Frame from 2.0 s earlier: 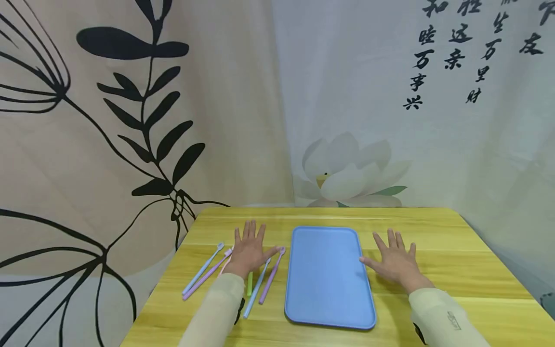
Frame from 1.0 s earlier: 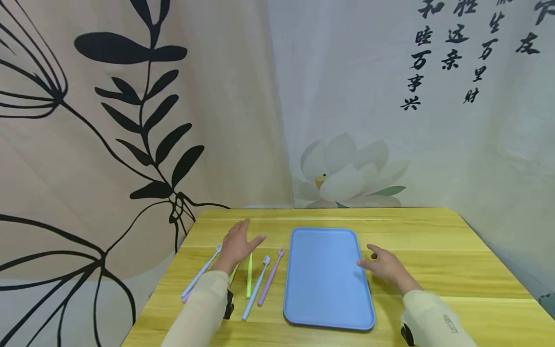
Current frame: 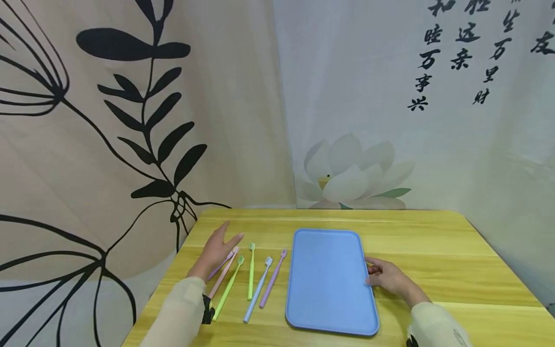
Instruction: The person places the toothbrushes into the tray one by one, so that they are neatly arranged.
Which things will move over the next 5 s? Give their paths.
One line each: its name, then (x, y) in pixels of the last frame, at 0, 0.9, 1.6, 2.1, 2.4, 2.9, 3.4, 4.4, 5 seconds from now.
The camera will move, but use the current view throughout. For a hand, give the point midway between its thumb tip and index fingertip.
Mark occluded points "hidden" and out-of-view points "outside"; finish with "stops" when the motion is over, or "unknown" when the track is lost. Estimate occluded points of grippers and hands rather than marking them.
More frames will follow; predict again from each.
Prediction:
light blue toothbrush: (203, 271) (203, 271) (203, 271) (203, 271) (204, 270) (204, 270) (203, 266) (231, 244) (260, 240)
left hand: (230, 227) (203, 243) (198, 264) (200, 268) (201, 269) (201, 269) (199, 265) (227, 243) (255, 239)

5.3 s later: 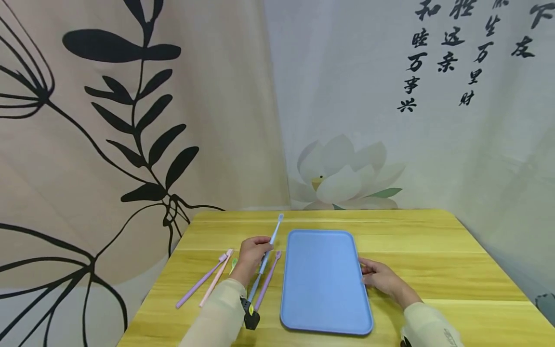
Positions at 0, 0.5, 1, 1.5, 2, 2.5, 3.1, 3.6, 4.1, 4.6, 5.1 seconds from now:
light blue toothbrush: (271, 243) (295, 251) (315, 262) (332, 270) (341, 275) (342, 280) stops
left hand: (267, 242) (291, 250) (311, 261) (328, 270) (338, 272) (336, 278) (339, 279) (336, 274) (329, 261) (302, 249) (259, 241)

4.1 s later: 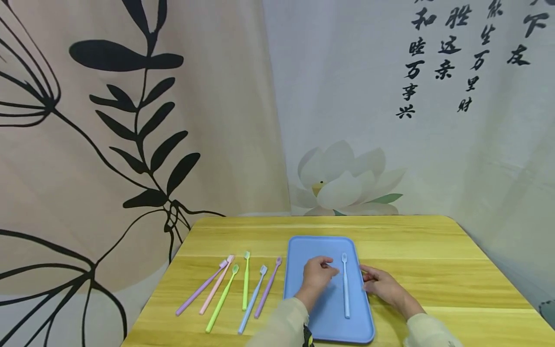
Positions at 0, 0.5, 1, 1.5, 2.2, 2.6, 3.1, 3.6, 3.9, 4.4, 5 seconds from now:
left hand: (330, 266) (304, 254) (261, 245) (225, 248) (196, 270) (193, 281) (195, 286) stops

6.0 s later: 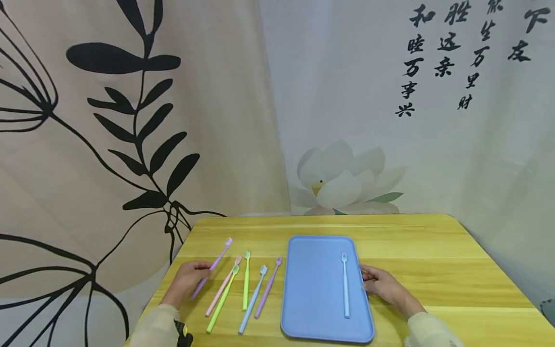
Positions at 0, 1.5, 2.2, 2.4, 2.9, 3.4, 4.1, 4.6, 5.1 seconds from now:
purple toothbrush: (212, 267) (279, 251) (310, 264) (316, 269) (328, 278) (332, 281) (333, 284) stops
left hand: (207, 269) (276, 252) (306, 265) (313, 269) (325, 279) (326, 284) (328, 283) (330, 280) (325, 271)

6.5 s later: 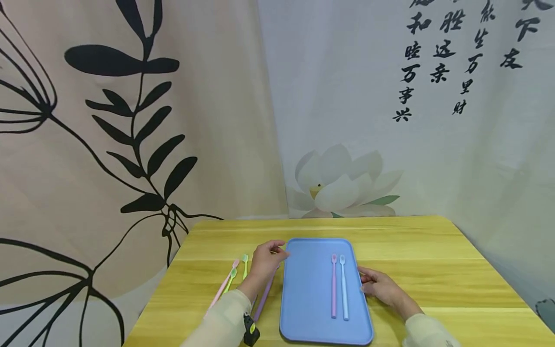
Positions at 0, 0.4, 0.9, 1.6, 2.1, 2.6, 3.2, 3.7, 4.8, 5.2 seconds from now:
pink toothbrush: (221, 288) (221, 288) (221, 288) (221, 288) (221, 288) (221, 290) (221, 288) (216, 286) (226, 265) (238, 262)
left hand: (282, 248) (263, 251) (228, 253) (209, 278) (214, 286) (215, 289) (216, 290) (211, 287) (220, 268) (232, 265)

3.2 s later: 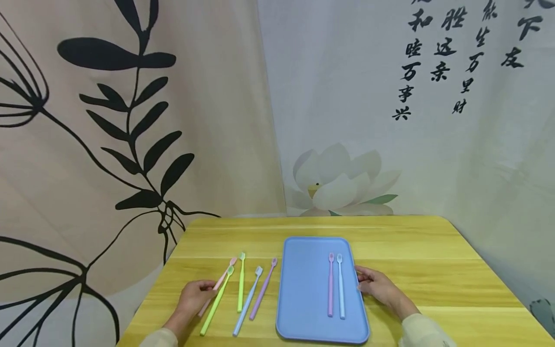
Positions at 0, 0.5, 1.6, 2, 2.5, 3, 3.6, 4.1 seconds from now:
pink toothbrush: (217, 286) (212, 284) (222, 263) (234, 260) (249, 256) (267, 257) (284, 261) (298, 265)
left hand: (212, 288) (207, 285) (216, 266) (228, 263) (244, 259) (262, 259) (280, 262) (294, 265)

